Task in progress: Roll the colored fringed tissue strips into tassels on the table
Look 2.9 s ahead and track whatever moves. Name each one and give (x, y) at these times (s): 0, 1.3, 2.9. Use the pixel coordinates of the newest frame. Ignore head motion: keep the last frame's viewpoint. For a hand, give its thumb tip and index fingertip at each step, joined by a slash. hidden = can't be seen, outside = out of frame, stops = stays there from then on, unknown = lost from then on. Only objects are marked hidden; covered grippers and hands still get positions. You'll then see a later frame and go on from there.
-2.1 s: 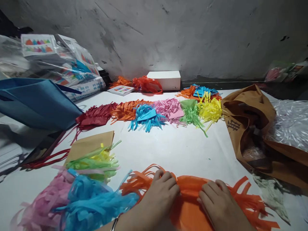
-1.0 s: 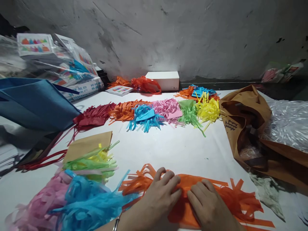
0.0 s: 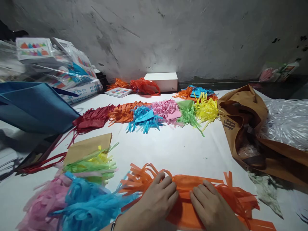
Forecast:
orange fringed tissue strip: (185, 189) (186, 188) (189, 179)
left hand: (178, 196)/(173, 198) (178, 193)/(176, 199) (187, 189)/(184, 198)
right hand: (198, 201)/(190, 198) (197, 199)/(190, 204) (194, 187)/(193, 197)

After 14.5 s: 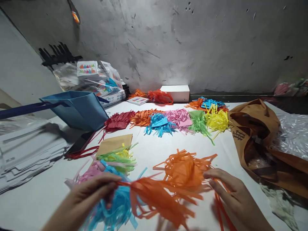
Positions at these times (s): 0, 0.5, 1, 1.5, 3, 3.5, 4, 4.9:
orange fringed tissue strip: (153, 194) (111, 174) stops
orange fringed tissue strip: (188, 172) (180, 171) (191, 176) (188, 197) (197, 201) (195, 204) (198, 201) (193, 205)
left hand: (113, 180)/(120, 181) (174, 196)/(175, 174) (167, 166)/(176, 164) (165, 212)/(182, 202) (180, 208)/(189, 204) (179, 208)/(190, 200) (146, 178)/(160, 172) (173, 198)/(178, 210)
right hand: (209, 183)/(203, 176) (191, 180)/(182, 175) (231, 190)/(212, 175) (201, 218)/(189, 209) (266, 204)/(261, 186) (195, 221)/(185, 208) unknown

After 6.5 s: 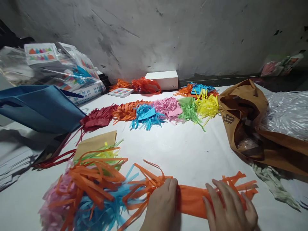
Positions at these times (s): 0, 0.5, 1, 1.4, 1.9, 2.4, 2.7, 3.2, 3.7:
orange fringed tissue strip: (192, 200) (190, 203) (188, 204) (183, 202) (182, 213) (184, 214) (179, 215) (178, 216) (187, 216)
left hand: (166, 197)/(175, 194) (181, 207)/(183, 209) (166, 199)/(173, 204) (168, 193)/(173, 200) (174, 208)/(175, 220) (165, 211)/(167, 217) (164, 208)/(169, 211) (174, 210)/(175, 216) (171, 209)/(173, 212)

